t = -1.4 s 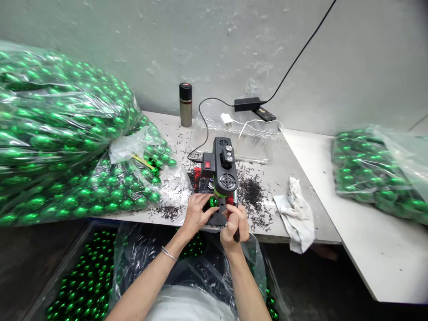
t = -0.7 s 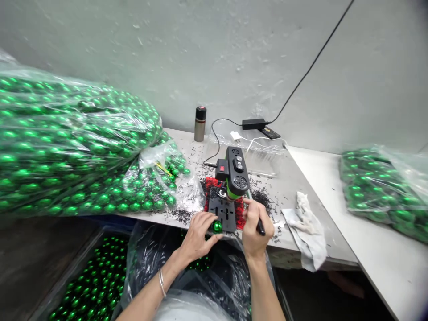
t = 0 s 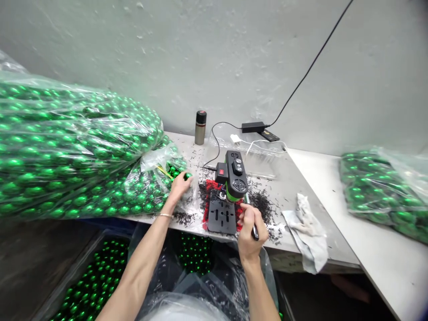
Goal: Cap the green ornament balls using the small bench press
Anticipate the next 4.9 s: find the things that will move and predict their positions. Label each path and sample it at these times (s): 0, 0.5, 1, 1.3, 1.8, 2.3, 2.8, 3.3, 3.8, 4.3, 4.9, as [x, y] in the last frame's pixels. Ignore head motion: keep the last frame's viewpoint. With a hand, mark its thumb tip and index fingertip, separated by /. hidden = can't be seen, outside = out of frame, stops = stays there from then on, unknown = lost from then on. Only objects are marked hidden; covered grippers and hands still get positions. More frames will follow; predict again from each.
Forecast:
green ornament ball: [187, 177] [212, 205] [212, 208] [215, 208] hidden hidden hidden hidden hidden hidden hidden
green ornament ball: hidden hidden hidden hidden hidden hidden hidden hidden [198, 195] [210, 206] [218, 203]
left hand: [192, 177]/[191, 174] [214, 203]/[213, 199] [210, 204]/[214, 204] [217, 207]/[217, 205] unknown

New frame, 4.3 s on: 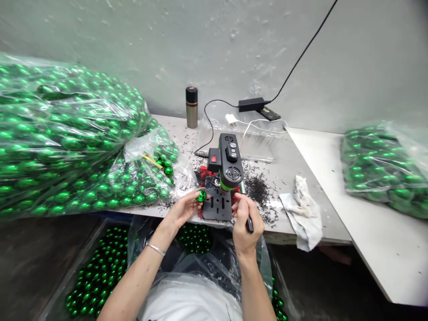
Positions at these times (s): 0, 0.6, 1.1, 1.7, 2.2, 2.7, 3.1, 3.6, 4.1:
press lever with black handle: [249, 224] [251, 222] [251, 224] [242, 227] [243, 227] [252, 223] stops
green ornament ball: [201, 197] [211, 193] [220, 198] [219, 197] [218, 199] [200, 253] hidden hidden hidden
green ornament ball: [169, 170] [169, 170] [169, 170] [169, 170] [169, 170] [169, 170] [175, 170] [207, 190] [217, 198]
left hand: [201, 193]/[204, 190] [214, 197]/[212, 189] [221, 203]/[220, 193] [221, 203]/[219, 193] [222, 202]/[219, 192] [182, 186]/[183, 178] [180, 172]/[179, 165] [208, 191]/[205, 187] [218, 201]/[217, 192]

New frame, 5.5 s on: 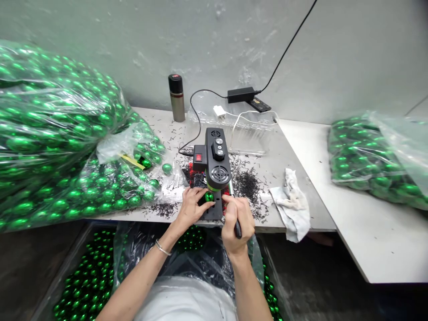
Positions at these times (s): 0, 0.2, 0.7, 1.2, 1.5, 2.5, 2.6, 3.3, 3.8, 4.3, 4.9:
press lever with black handle: [237, 229] [237, 229] [231, 228] [230, 227] [246, 221] [238, 224] [237, 224] [236, 224] [236, 226] [236, 227] [230, 228]
green ornament ball: [209, 197] [209, 197] [209, 197] [209, 197] [202, 208] hidden hidden hidden hidden hidden hidden
green ornament ball: [167, 169] [167, 169] [167, 169] [167, 169] [167, 169] [167, 166] [162, 165] [194, 191] [205, 197] [209, 199] [208, 199]
left hand: [211, 201]/[210, 192] [212, 202]/[210, 192] [213, 202]/[210, 192] [213, 200]/[211, 190] [206, 214]/[205, 198] [171, 167]/[168, 160] [169, 165]/[166, 159] [198, 188]/[195, 183] [207, 198]/[205, 188] [212, 200]/[209, 191] [213, 201]/[210, 191]
right hand: [231, 207]/[222, 199] [231, 207]/[222, 200] [227, 210]/[221, 200] [229, 209]/[220, 200] [237, 199]/[225, 193] [233, 204]/[222, 197] [232, 204]/[222, 197] [232, 205]/[221, 197] [231, 206]/[221, 199] [231, 207]/[220, 200] [227, 209]/[220, 200]

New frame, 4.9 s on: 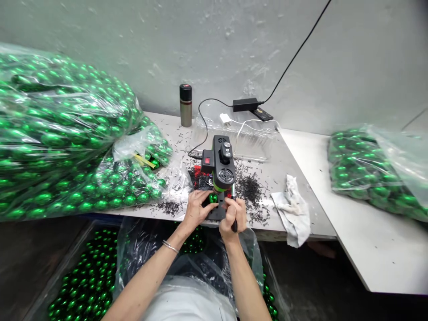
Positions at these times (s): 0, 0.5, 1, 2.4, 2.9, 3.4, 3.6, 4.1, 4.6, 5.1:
press lever with black handle: [234, 226] [243, 221] [244, 220] [241, 222] [240, 222] [235, 225] [234, 226] [246, 222] [241, 225] [241, 224]
green ornament ball: [213, 199] [212, 201] [184, 277] hidden hidden hidden hidden hidden hidden hidden
green ornament ball: hidden hidden hidden [202, 191] [212, 197] [213, 198] [213, 198] [211, 202] hidden hidden
green ornament ball: hidden hidden hidden [163, 170] [163, 170] [163, 170] [163, 170] [163, 170] [175, 176] [186, 183]
left hand: [217, 202]/[214, 192] [215, 202]/[214, 192] [169, 185]/[170, 178] [205, 193]/[204, 185] [215, 201]/[214, 193] [217, 202]/[214, 193] [217, 202]/[214, 194] [213, 208]/[212, 197] [169, 170]/[168, 164] [187, 180]/[188, 177]
right hand: [231, 208]/[225, 199] [238, 202]/[228, 194] [238, 201]/[228, 195] [236, 203]/[227, 195] [235, 204]/[227, 196] [231, 208]/[225, 200] [231, 209]/[225, 200] [238, 203]/[229, 196] stops

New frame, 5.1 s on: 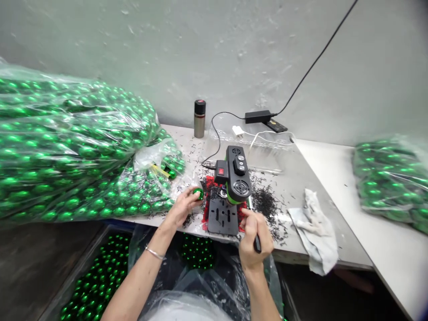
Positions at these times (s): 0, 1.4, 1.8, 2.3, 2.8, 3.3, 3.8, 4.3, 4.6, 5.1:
press lever with black handle: [257, 243] [249, 245] [244, 241] [260, 242] [258, 241] [257, 241] [255, 241] [251, 244] stops
green ornament ball: [199, 193] [226, 211] [226, 211] [212, 236] hidden hidden hidden hidden hidden hidden
green ornament ball: hidden hidden hidden hidden hidden [203, 206] [222, 212] [227, 211] stops
left hand: [199, 190]/[200, 188] [228, 214]/[227, 208] [228, 214]/[227, 206] [208, 231]/[209, 217] [177, 175]/[178, 172] [203, 201]/[207, 194] [224, 213]/[224, 204] [228, 214]/[226, 205] stops
right hand: [251, 219]/[242, 212] [243, 226]/[239, 216] [242, 225]/[237, 214] [252, 217]/[243, 208] [251, 218]/[242, 210] [250, 218]/[241, 210] [249, 221]/[240, 211] [246, 224]/[239, 213] [244, 225]/[238, 214] [249, 222]/[240, 211]

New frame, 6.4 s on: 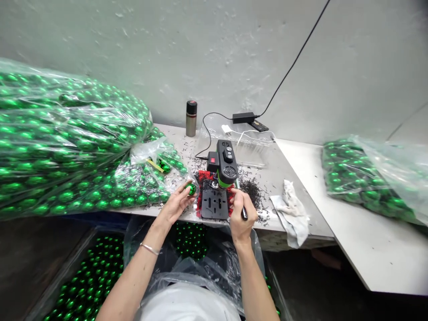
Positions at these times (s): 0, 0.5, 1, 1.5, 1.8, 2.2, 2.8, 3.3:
press lever with black handle: [244, 212] [242, 214] [239, 218] [237, 221] [236, 219] [246, 213] [243, 215] [242, 215]
green ornament ball: [191, 189] [213, 198] [217, 198] [218, 199] [218, 198] [204, 213] hidden hidden
left hand: [192, 187]/[192, 180] [215, 201]/[213, 193] [219, 202]/[218, 195] [220, 202]/[218, 195] [220, 202]/[218, 194] [206, 218]/[207, 205] [187, 173]/[187, 168] [191, 183]/[190, 177]
right hand: [239, 196]/[230, 191] [238, 198]/[230, 192] [235, 203]/[229, 194] [233, 207]/[229, 198] [233, 205]/[227, 197] [240, 196]/[232, 190] [238, 198]/[230, 192] [237, 199]/[229, 193]

